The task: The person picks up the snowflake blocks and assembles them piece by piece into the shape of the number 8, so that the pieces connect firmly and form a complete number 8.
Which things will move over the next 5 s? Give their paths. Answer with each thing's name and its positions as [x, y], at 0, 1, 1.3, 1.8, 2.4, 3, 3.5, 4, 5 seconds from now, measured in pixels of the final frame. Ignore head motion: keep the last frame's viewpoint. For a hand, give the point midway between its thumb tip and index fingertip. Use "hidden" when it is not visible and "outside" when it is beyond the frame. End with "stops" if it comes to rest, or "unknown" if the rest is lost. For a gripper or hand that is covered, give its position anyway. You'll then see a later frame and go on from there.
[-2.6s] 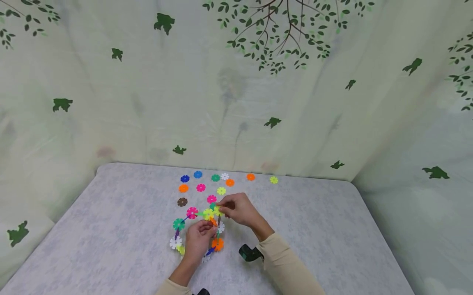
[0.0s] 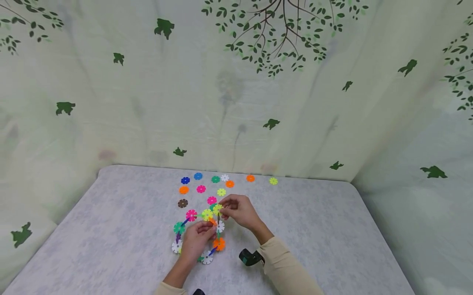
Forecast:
assembled chain of snowflake blocks: [200, 234] [203, 236] [201, 238] [197, 240] [197, 240] [197, 241] [199, 250] [199, 255] [201, 259]
green snowflake block: [214, 207] [214, 207] [214, 207] [215, 206] [217, 203] [217, 206] [215, 211] [214, 216] [210, 217]
left hand: [209, 226] [207, 215] [205, 215] [201, 215] [202, 214] [202, 214] [202, 218] [203, 221] [203, 224]
right hand: [212, 208] [212, 209] [217, 202] [210, 207] [213, 203] [213, 204] [210, 209] [209, 215] [204, 214]

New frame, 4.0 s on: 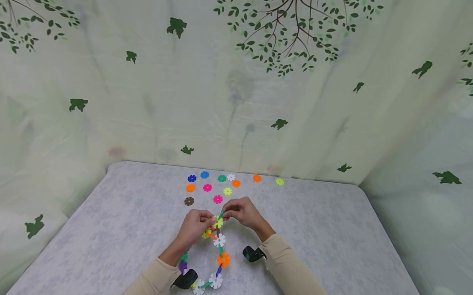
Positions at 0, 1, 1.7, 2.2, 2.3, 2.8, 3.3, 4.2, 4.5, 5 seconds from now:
pink snowflake block: [218, 199] [218, 199] [217, 201] [220, 203] [219, 203] [217, 209] stops
left hand: [210, 220] [210, 222] [207, 219] [207, 218] [207, 218] [208, 218] [208, 216] [210, 218] [208, 214] [206, 210]
right hand: [216, 213] [210, 213] [212, 201] [213, 198] [213, 199] [211, 205] [210, 205] [208, 207] [207, 207] [222, 191]

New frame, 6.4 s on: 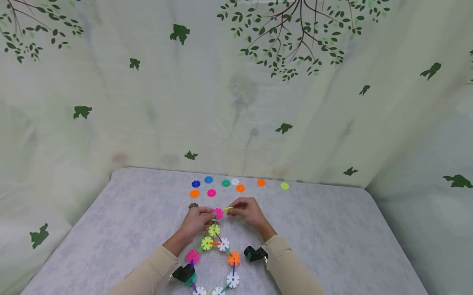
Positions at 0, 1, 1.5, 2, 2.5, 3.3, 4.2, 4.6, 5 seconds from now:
assembled chain of snowflake blocks: [213, 258] [212, 260] [213, 261] [211, 260] [221, 260] [227, 265] stops
green snowflake block: [216, 222] [215, 225] [216, 228] [212, 229] [209, 232] [205, 238] stops
pink snowflake block: [218, 214] [218, 216] [218, 219] [215, 221] [207, 220] [200, 232] stops
yellow snowflake block: [228, 209] [225, 211] [224, 213] [219, 214] [213, 217] [203, 222] stops
orange snowflake block: [240, 188] [240, 188] [240, 188] [240, 188] [239, 189] [226, 201] [205, 215] stops
left hand: [209, 213] [208, 216] [214, 216] [213, 217] [206, 215] [197, 223] stops
right hand: [222, 209] [216, 213] [217, 212] [229, 197] [233, 191] [219, 200] [198, 211] stops

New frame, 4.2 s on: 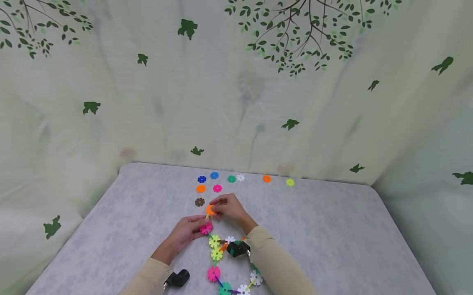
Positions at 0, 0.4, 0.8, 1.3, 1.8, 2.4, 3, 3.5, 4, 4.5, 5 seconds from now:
green snowflake block: [211, 234] [210, 235] [210, 235] [211, 238] [209, 244] [209, 243] [208, 243] [208, 243] [207, 243] stops
pink snowflake block: [206, 228] [206, 228] [205, 229] [206, 232] [203, 238] [203, 237] [204, 237] [204, 236] [203, 237] [202, 237] [202, 241]
yellow snowflake block: [208, 219] [208, 219] [207, 220] [207, 223] [204, 228] [205, 227] [205, 228] [204, 227] [203, 227] [203, 228] [202, 232]
orange snowflake block: [211, 211] [209, 212] [209, 213] [208, 216] [205, 220] [206, 220] [205, 220] [205, 220] [204, 220] [205, 221] [202, 226]
brown snowflake block: [200, 202] [200, 202] [200, 202] [200, 202] [200, 202] [204, 204] [214, 212] [211, 213] [209, 214] [208, 214] [207, 218]
right hand: [204, 207] [201, 207] [202, 209] [201, 213] [198, 200] [199, 203] [208, 212] [206, 213] [204, 213] [203, 215] [201, 216]

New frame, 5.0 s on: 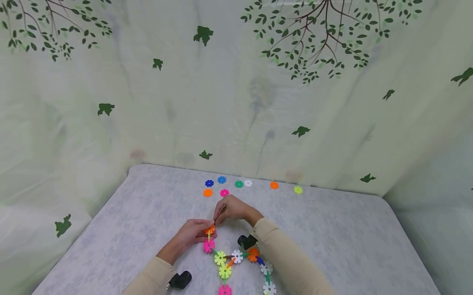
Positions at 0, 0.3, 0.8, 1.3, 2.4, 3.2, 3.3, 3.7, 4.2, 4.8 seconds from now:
assembled chain of snowflake blocks: [237, 268] [237, 268] [239, 261] [236, 263] [235, 264] [236, 265] [236, 265] [236, 265] [244, 263] [247, 256]
green snowflake block: [214, 252] [213, 254] [217, 250] [219, 249] [218, 250] [220, 256] [220, 257] [221, 260] [227, 257] [232, 253]
pink snowflake block: [209, 246] [208, 248] [211, 247] [211, 246] [211, 247] [212, 254] [212, 254] [213, 258] [219, 255] [224, 254]
yellow snowflake block: [209, 236] [207, 239] [207, 238] [209, 238] [209, 239] [209, 245] [209, 246] [209, 250] [215, 247] [218, 246]
orange snowflake block: [210, 230] [207, 232] [205, 231] [207, 230] [207, 232] [206, 238] [206, 239] [205, 243] [210, 240] [213, 241]
brown snowflake block: [215, 222] [213, 224] [209, 221] [212, 221] [210, 225] [209, 230] [209, 231] [209, 234] [212, 232] [215, 233]
pink snowflake block: [225, 193] [225, 193] [224, 194] [221, 203] [213, 217] [212, 222] [212, 223] [211, 226] [212, 223] [216, 224]
orange snowflake block: [208, 193] [208, 193] [208, 193] [208, 193] [208, 193] [208, 193] [208, 193] [207, 193] [215, 200] [224, 215]
right hand: [208, 220] [207, 218] [217, 194] [213, 201] [206, 213] [207, 203] [207, 197] [201, 194] [207, 197] [218, 214]

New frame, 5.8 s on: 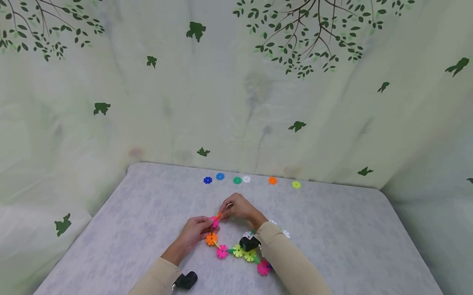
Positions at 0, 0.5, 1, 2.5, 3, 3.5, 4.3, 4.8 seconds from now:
pink snowflake block: [214, 222] [213, 226] [210, 226] [210, 227] [210, 226] [210, 227] [209, 229] [209, 230]
yellow snowflake block: [296, 184] [296, 184] [296, 183] [233, 206] [220, 210] [218, 213] stops
right hand: [213, 216] [219, 208] [288, 184] [227, 203] [213, 207] [211, 210] stops

